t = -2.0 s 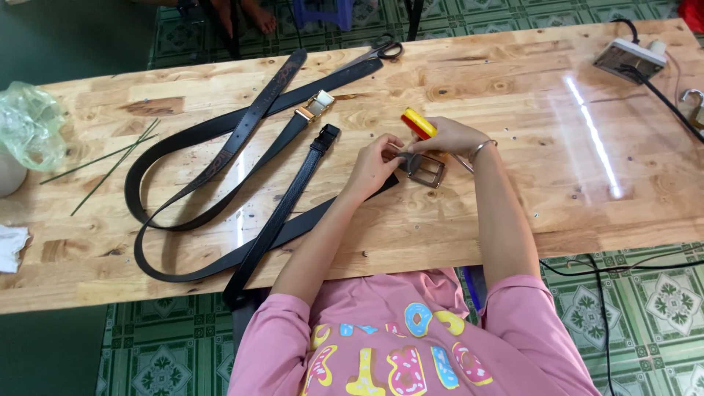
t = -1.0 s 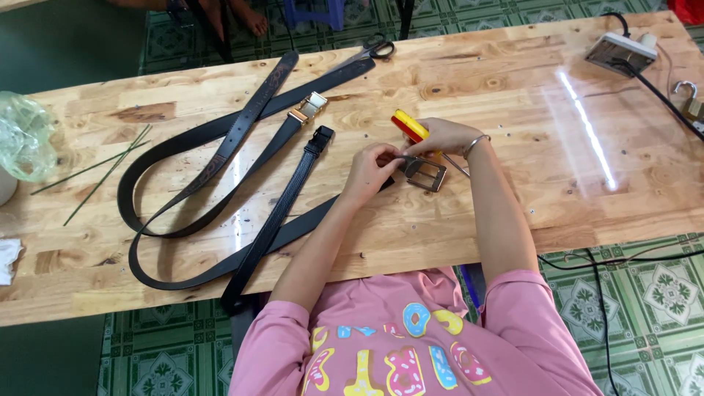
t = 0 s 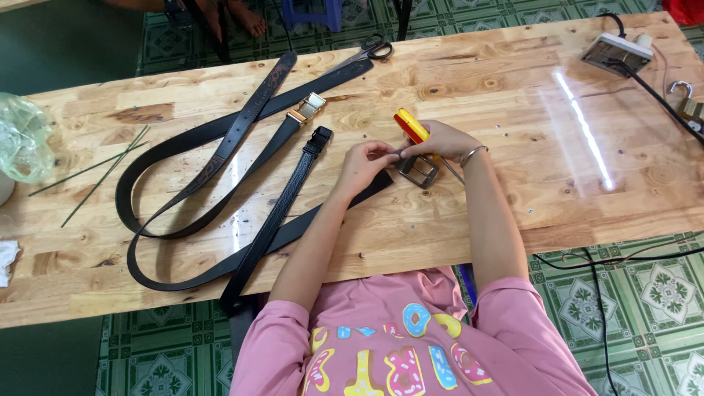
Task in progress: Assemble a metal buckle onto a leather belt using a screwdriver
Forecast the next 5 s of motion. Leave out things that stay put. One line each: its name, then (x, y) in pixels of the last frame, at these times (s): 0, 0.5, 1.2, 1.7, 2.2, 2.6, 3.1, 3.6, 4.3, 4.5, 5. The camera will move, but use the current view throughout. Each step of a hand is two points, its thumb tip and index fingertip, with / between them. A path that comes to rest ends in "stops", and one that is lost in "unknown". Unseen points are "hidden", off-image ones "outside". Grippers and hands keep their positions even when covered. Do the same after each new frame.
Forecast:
yellow and red screwdriver: (419, 133) (416, 133) (440, 149) (434, 145) (419, 142) (415, 141) (394, 149) (394, 145) (398, 146) (390, 149) (416, 145)
metal pin buckle: (418, 169) (416, 169) (416, 157) (413, 155) (410, 157) (416, 166) (412, 174) (410, 171) (407, 176) (406, 176) (400, 162)
left hand: (397, 158)/(396, 150) (395, 158)/(393, 148) (394, 155)/(397, 143) (401, 159)/(401, 147) (404, 164)/(397, 134) (398, 164)/(392, 140) (386, 187)/(374, 167) (383, 189)/(375, 172) (383, 174)/(375, 168) (380, 171)/(377, 162) (384, 176)/(378, 167)
right hand: (398, 159)/(403, 144) (395, 159)/(401, 142) (425, 174)/(440, 152) (416, 159)/(428, 147) (406, 166)/(406, 145) (402, 164)/(402, 148) (389, 178)/(385, 154) (385, 167)/(386, 156) (387, 173)/(383, 154) (390, 173)/(381, 151) (404, 165)/(417, 145)

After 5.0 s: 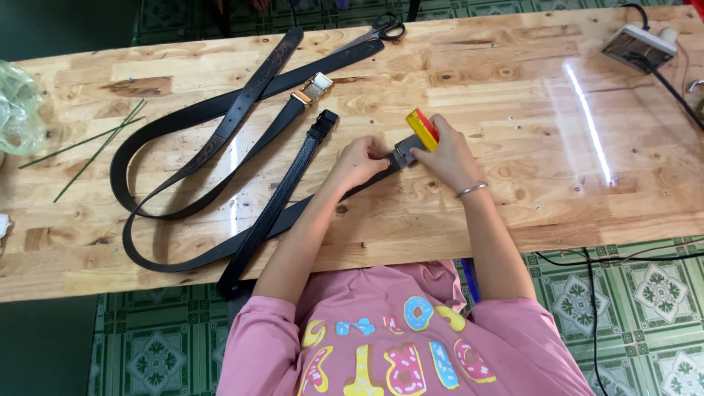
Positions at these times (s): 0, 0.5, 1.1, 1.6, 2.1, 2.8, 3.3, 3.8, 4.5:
yellow and red screwdriver: (427, 134) (409, 150) (409, 152) (411, 149) (411, 147) (381, 107) (397, 102) (441, 111) (457, 110)
metal pin buckle: (408, 151) (410, 142) (413, 132) (412, 131) (409, 131) (410, 155) (411, 152) (404, 142) (405, 141)
left hand: (390, 165)/(384, 155) (385, 158)/(383, 144) (388, 156)/(384, 138) (386, 159)/(385, 140) (385, 161)/(383, 144) (389, 163)/(390, 156) (388, 165)/(390, 159) (383, 153)/(389, 149) (384, 153)/(388, 150)
right hand: (412, 154)/(427, 133) (399, 166)/(406, 145) (400, 169)/(404, 146) (398, 164)/(406, 143) (396, 162)/(406, 145) (372, 127)/(379, 104) (388, 121)/(392, 102) (420, 131)/(433, 117) (449, 118)/(459, 101)

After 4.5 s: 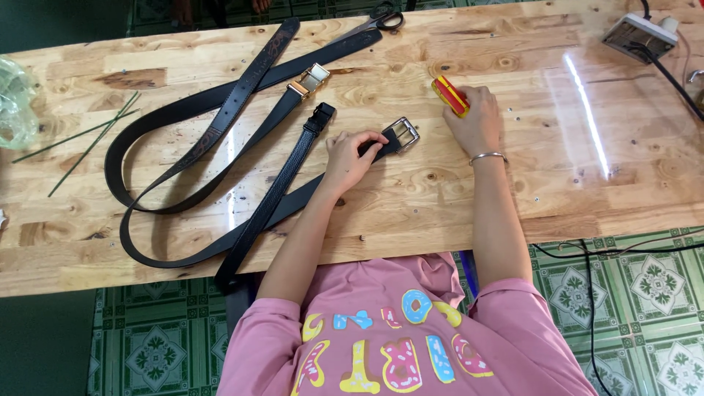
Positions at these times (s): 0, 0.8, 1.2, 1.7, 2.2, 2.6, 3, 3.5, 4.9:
right hand: (447, 111)/(458, 93) (425, 129)/(418, 116) (419, 130)/(417, 118) (420, 126)/(422, 120) (426, 127)/(426, 123) (427, 129)/(428, 114) (422, 138)/(412, 126) (419, 131)/(419, 126) (416, 129)/(415, 110)

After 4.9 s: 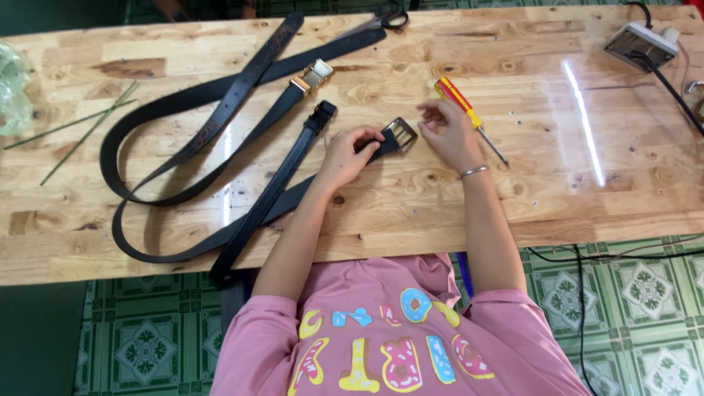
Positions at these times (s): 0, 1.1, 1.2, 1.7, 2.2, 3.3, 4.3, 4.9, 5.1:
metal pin buckle: (400, 133) (393, 126) (392, 122) (392, 123) (390, 121) stops
left hand: (380, 145)/(383, 139) (372, 134)/(377, 127) (371, 131)/(377, 123) (370, 132)/(376, 125) (369, 139)/(376, 119) (371, 140)/(373, 124) (368, 138)/(372, 121) (369, 141)/(374, 124) (367, 142)/(369, 116)
right hand: (419, 127)/(419, 108) (405, 147)/(415, 133) (404, 149)/(412, 134) (402, 148)/(402, 139) (379, 145)/(380, 137) (377, 142)/(380, 142) (375, 142)/(376, 138) stops

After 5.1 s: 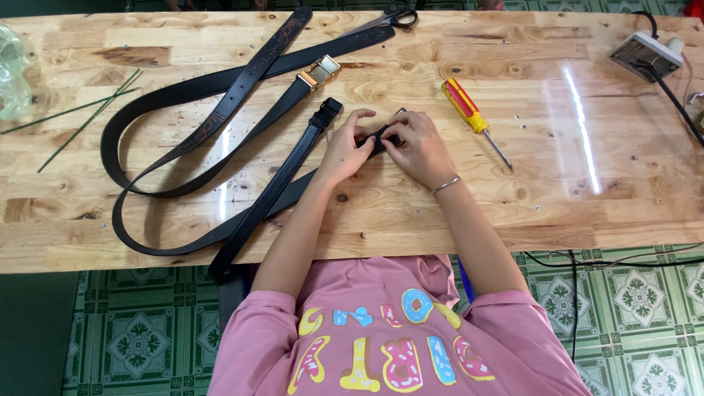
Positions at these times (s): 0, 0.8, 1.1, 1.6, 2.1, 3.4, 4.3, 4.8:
metal pin buckle: (396, 118) (394, 125) (396, 125) (395, 127) (396, 128) (395, 136) (395, 134) (394, 129)
right hand: (383, 142)/(385, 136) (376, 143)/(377, 136) (378, 142)/(377, 136) (380, 145)/(378, 133) (382, 141)/(380, 137) (381, 146)/(385, 140) (382, 147)/(383, 128) (384, 143)/(391, 113)

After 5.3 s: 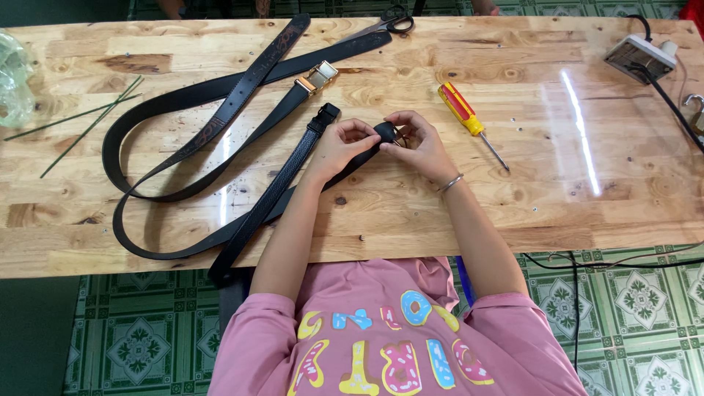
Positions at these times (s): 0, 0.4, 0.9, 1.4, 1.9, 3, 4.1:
left hand: (381, 141)/(378, 132) (380, 141)/(375, 130) (382, 139)/(375, 132) (377, 141)/(380, 123) (375, 145)/(374, 127) (373, 148)/(376, 131) (390, 154)/(391, 145)
right hand: (382, 147)/(388, 117) (383, 147)/(388, 116) (382, 145)/(388, 116) (383, 145)/(391, 107) (385, 144)/(382, 139) (384, 147)/(388, 144) (458, 121)/(473, 111)

